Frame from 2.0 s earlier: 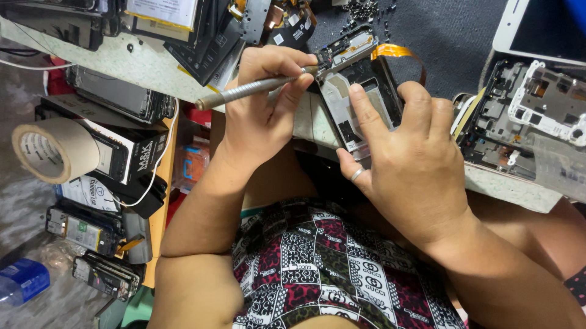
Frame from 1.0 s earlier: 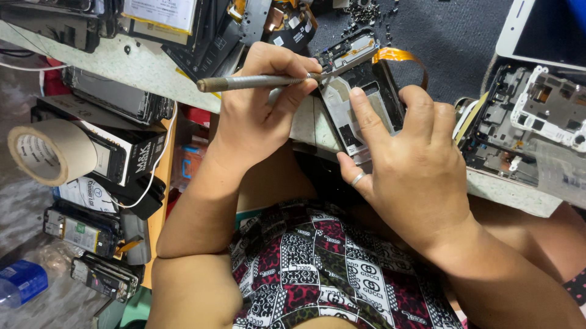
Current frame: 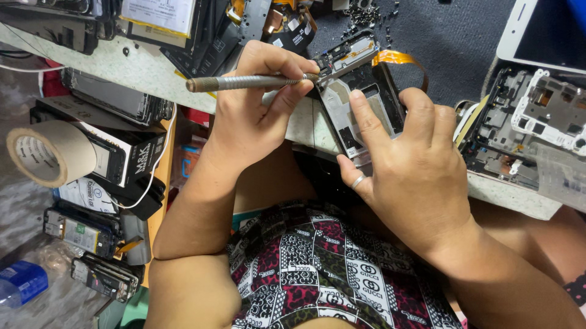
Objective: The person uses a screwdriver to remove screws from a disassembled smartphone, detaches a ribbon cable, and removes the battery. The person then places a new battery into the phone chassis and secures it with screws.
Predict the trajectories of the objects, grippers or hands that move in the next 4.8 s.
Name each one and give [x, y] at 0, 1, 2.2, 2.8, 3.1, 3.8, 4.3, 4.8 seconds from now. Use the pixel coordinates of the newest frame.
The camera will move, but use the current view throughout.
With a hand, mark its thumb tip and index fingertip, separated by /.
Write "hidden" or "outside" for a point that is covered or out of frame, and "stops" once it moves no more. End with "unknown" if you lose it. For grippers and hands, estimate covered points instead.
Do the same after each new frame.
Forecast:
silver metal screwdriver: [255, 82] [322, 163] [276, 131] [310, 118] [218, 123] [260, 130] [317, 33] outside
orange ribbon cable: [408, 59] [408, 59] [408, 59] [408, 59] [408, 59] [408, 59] [383, 46] [364, 35]
small black circuit board: [336, 52] [336, 52] [336, 52] [329, 57] [288, 47] [367, 102] [405, 41] [383, 17]
left hand: [307, 80]/[292, 72] [343, 103]/[342, 88] [318, 79]/[298, 75] [319, 66]/[317, 56] [281, 58]/[270, 53] [348, 106]/[338, 102] [372, 61]/[368, 36] outside
right hand: [346, 162]/[355, 97] [345, 162]/[352, 96] [342, 162]/[358, 97] [342, 160]/[361, 98] [343, 158]/[360, 98] [367, 110]/[371, 103] [413, 51]/[422, 52] [387, 56]/[387, 26]

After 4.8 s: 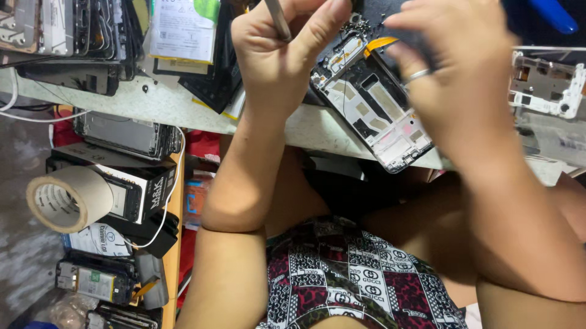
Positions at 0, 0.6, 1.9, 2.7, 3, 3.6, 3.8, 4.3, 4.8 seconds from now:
silver metal screwdriver: [278, 18] [292, 16] [319, 18] [318, 14] [320, 14] [317, 12] [317, 11] [317, 8] [322, 10]
orange ribbon cable: [385, 42] [411, 94] [438, 84] [394, 69] [394, 71] [395, 72] [395, 71] [395, 72] [399, 74]
small black circuit board: [398, 25] [372, 9] [380, 20] [356, 53] [354, 53] [351, 53] [349, 52] [349, 52] [350, 57]
left hand: [337, 10]/[339, 7] [354, 29]/[351, 7] [361, 33]/[367, 30] [352, 32]/[355, 40] [352, 32]/[356, 40] [351, 30]/[351, 38] [351, 26]/[352, 35] [351, 26]/[349, 37] [353, 33]/[351, 44]
right hand: [402, 59]/[402, 33] [395, 55]/[391, 55] [399, 51]/[394, 62] [399, 77]/[391, 64] [403, 78]/[389, 63] [413, 77]/[386, 64] [412, 78]/[387, 62] [417, 85]/[394, 66] [425, 90]/[401, 69]

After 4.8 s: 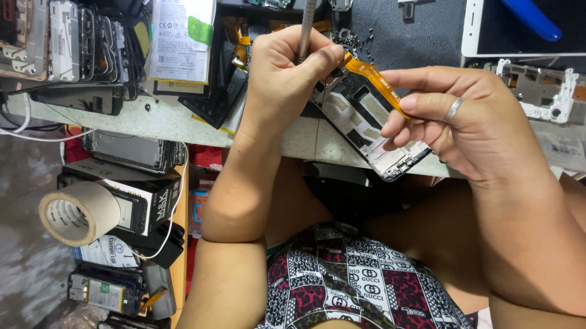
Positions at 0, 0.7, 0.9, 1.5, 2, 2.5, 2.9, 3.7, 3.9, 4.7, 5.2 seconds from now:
silver metal screwdriver: [307, 27] [297, 27] [309, 30] [304, 39] [316, 60] [296, 80] [297, 84] [376, 54] outside outside outside
orange ribbon cable: [383, 87] [381, 83] [378, 84] [385, 79] [385, 103] [360, 118] [356, 118] [453, 67] outside outside [464, 5]
small black circuit board: [337, 70] [334, 68] hidden hidden hidden hidden hidden hidden hidden outside outside
left hand: [338, 48]/[337, 58] [330, 44]/[330, 54] [337, 56]/[339, 64] [335, 55]/[337, 63] [342, 72]/[336, 82] [318, 90]/[311, 98] [320, 88]/[316, 96] [379, 67]/[374, 62] outside outside outside
right hand: [411, 100]/[387, 80] [398, 96]/[388, 66] [384, 101]/[374, 71] [380, 87]/[383, 60] [372, 114]/[381, 84] [357, 133]/[355, 103] [361, 132]/[363, 112] [392, 62]/[400, 50] outside outside [428, 12]/outside

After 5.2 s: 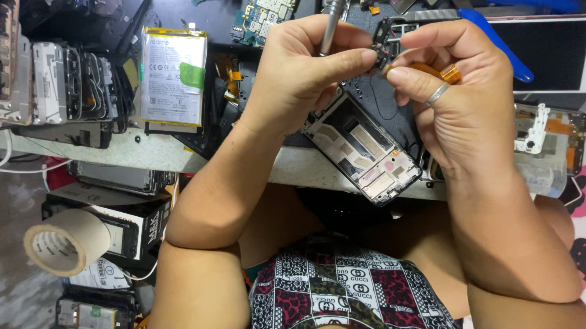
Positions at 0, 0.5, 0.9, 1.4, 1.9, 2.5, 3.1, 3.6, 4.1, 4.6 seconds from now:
silver metal screwdriver: [331, 26] [332, 30] [322, 28] [313, 29] [316, 30] [320, 33] [329, 35] [331, 36] [337, 39] [345, 43]
orange ribbon cable: [427, 70] [424, 70] [431, 86] [434, 104] [414, 108] [451, 104] [441, 75] [436, 79] [431, 77] [422, 75]
small black circuit board: [381, 42] [380, 44] [372, 37] [366, 31] [369, 33] [369, 38] [377, 48] [380, 50] [385, 55] [377, 54]
left hand: [368, 55]/[370, 44] [368, 62]/[370, 49] [359, 52]/[361, 40] [355, 50]/[350, 41] [358, 49]/[352, 44] [359, 56]/[352, 50] [367, 64]/[361, 58] [369, 66]/[362, 60] [374, 74]/[365, 63] [378, 78]/[376, 54]
right hand: [396, 74]/[415, 47] [393, 73]/[411, 42] [390, 87]/[388, 59] [408, 92]/[390, 54] [392, 97]/[376, 76] [403, 95]/[405, 80] [385, 70]/[426, 37] [384, 75]/[428, 33] [386, 79]/[430, 30] [385, 83]/[435, 37]

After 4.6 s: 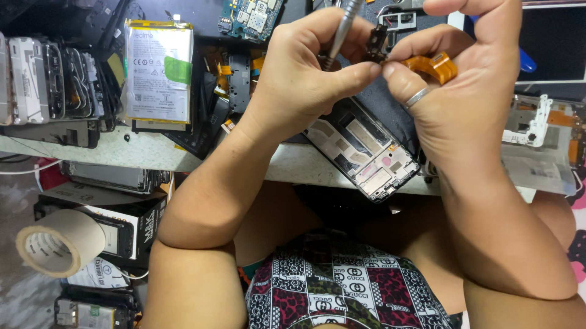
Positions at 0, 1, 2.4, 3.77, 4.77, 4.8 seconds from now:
silver metal screwdriver: [342, 31] [348, 30] [381, 32] [331, 41] [341, 148] [341, 148]
orange ribbon cable: [425, 65] [423, 69] [432, 67] [424, 100] hidden hidden
small black circuit board: [376, 43] [368, 51] [384, 50] [412, 53] hidden hidden
left hand: [378, 69]/[375, 43] [371, 70]/[365, 64] [379, 61]/[380, 48] [381, 77]/[374, 37] [372, 81]/[359, 70] [373, 80]/[359, 70]
right hand: [385, 74]/[439, 24] [381, 78]/[438, 25] [397, 66]/[437, 41] [441, 57]/[454, 53] unknown

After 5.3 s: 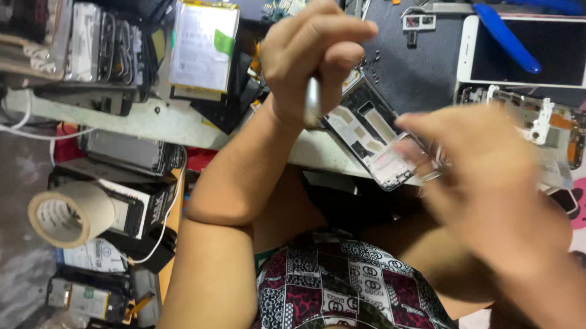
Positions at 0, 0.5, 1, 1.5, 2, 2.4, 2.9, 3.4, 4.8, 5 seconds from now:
silver metal screwdriver: [313, 96] [234, 118] [314, 180] [317, 171] [343, 207] [96, 198] hidden hidden [451, 231] [489, 222]
disassembled smartphone chassis: [368, 128] [358, 133] [363, 136] [366, 133] [363, 146] [127, 118] hidden hidden hidden hidden
left hand: [361, 55]/[366, 20] [281, 85]/[295, 63] [324, 153]/[337, 139] [332, 151]/[341, 149] [356, 183]/[378, 165] [156, 164]/[155, 154] [273, 180]/[276, 172] [312, 165]/[318, 157] [322, 241]/[324, 229] [131, 235]/[132, 241]
right hand: [403, 150]/[409, 118] [365, 188]/[372, 136] [367, 186]/[375, 141] [373, 183]/[376, 143] [375, 186]/[407, 149] [391, 208]/[392, 191] [341, 241]/[365, 254] [337, 239]/[373, 249] [445, 246]/[425, 223] [482, 245]/[449, 220]

